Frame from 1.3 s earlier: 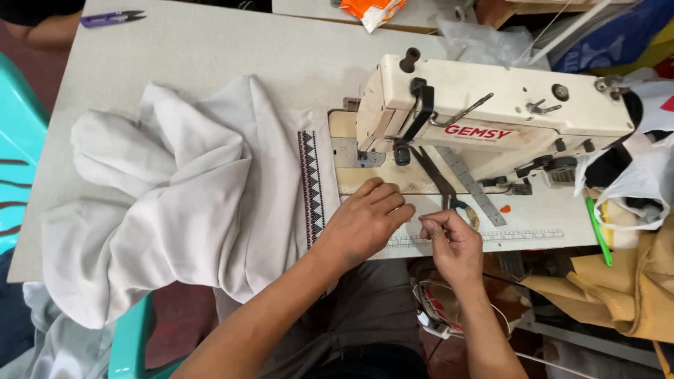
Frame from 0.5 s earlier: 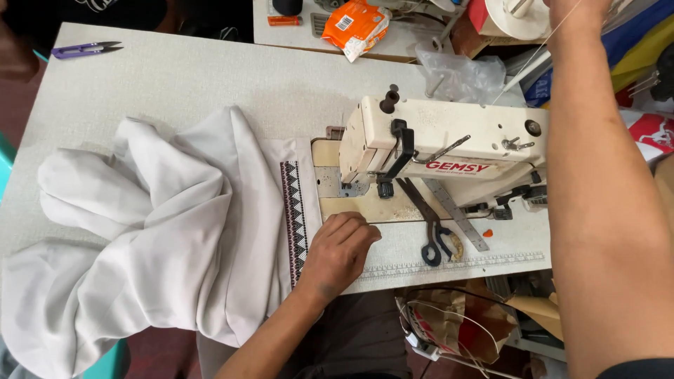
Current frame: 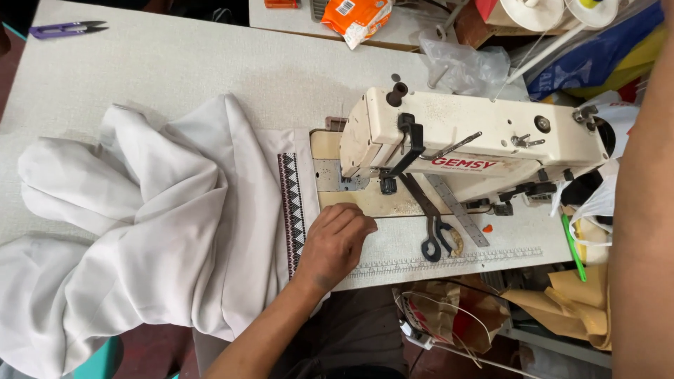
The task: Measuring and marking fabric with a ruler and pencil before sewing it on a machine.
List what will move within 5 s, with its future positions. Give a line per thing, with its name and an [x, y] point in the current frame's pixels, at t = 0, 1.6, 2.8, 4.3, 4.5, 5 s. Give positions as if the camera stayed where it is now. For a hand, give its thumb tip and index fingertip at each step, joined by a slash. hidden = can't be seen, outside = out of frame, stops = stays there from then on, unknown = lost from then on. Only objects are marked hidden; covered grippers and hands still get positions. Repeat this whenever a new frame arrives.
left hand: [372, 223]/[373, 229] [327, 201]/[329, 204] [334, 199]/[337, 193] [335, 190]/[333, 193] stops

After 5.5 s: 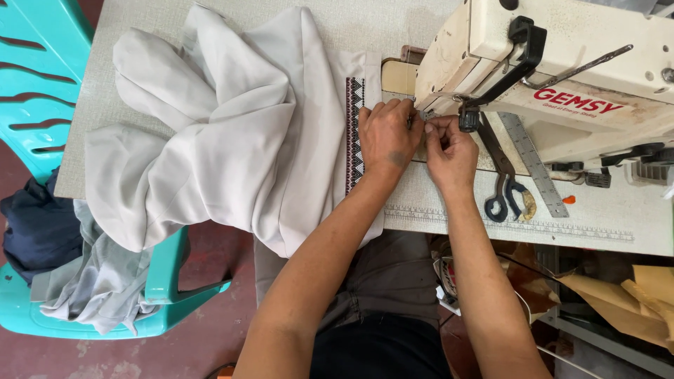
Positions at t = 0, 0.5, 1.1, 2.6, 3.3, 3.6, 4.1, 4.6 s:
large black-handled scissors: [503, 173] [503, 173] [503, 173] [505, 174] [459, 212] [453, 214] [451, 213] [476, 197]
thin white sewing thread: [423, 120] [424, 118] [424, 119] [416, 128] [438, 169] [437, 172] [439, 174] [426, 154]
left hand: [414, 121]/[411, 122] [417, 124]/[415, 126] [421, 126]/[418, 119] [415, 134]/[415, 136] [436, 163]/[436, 161] [437, 169]/[438, 166] [441, 170]/[442, 167] [427, 159]/[426, 157]
right hand: [430, 129]/[428, 128] [432, 119]/[433, 118] [429, 122]/[431, 121] [480, 141]/[494, 129] [453, 184]/[448, 182] [445, 181]/[436, 182] [447, 178]/[435, 182] [459, 166]/[453, 175]

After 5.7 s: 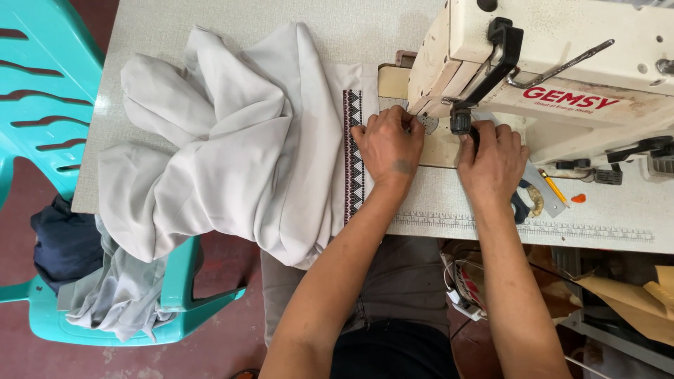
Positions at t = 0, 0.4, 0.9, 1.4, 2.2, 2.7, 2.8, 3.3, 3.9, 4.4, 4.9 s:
thin white sewing thread: [413, 120] [412, 120] [412, 118] [413, 119] [411, 118] [411, 116] [411, 116] [415, 117] [424, 130] [433, 127] [424, 144]
left hand: [412, 123]/[407, 125] [412, 123]/[407, 125] [411, 122]/[407, 125] [412, 121]/[408, 125] [412, 120]/[406, 124] [411, 120]/[405, 121] [412, 119]/[406, 121] [412, 124]/[407, 124] [415, 136]/[419, 126] [420, 119]/[415, 114] [414, 141]/[423, 133]
right hand: [469, 136]/[475, 128] [468, 137]/[475, 127] [468, 138]/[475, 128] [468, 137]/[475, 127] [467, 136]/[475, 128] [468, 135]/[476, 129] [468, 134]/[476, 126] [424, 119]/[433, 127] [445, 111]/[450, 118] [437, 136]/[436, 135] [427, 152]/[425, 151]

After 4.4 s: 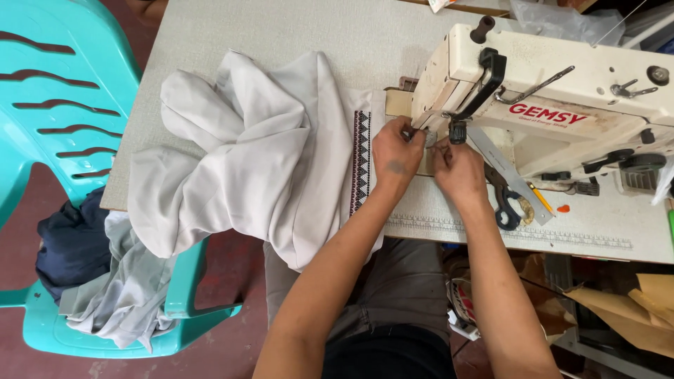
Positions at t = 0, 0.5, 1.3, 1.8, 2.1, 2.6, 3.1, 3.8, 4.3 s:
light gray garment with patterned trim: [256, 160] [256, 160] [256, 160] [255, 159] [259, 166] [267, 165] [274, 165] [275, 167] [273, 180]
thin white sewing thread: [431, 141] [423, 156] hidden hidden hidden hidden hidden hidden hidden
left hand: [420, 133]/[415, 130] [415, 153]/[422, 146] [413, 161]/[410, 141] [371, 146]/[365, 121] [383, 158]/[380, 132] [407, 158]/[399, 120] [424, 158]/[410, 113] [423, 161]/[405, 110] [415, 168]/[397, 119]
right hand: [434, 150]/[433, 149] [426, 163]/[424, 162] [421, 129]/[431, 135] [433, 99]/[439, 108] [452, 101]/[456, 112] [427, 135]/[430, 144] [428, 124]/[448, 143] [435, 141]/[438, 140] [440, 138]/[429, 130]

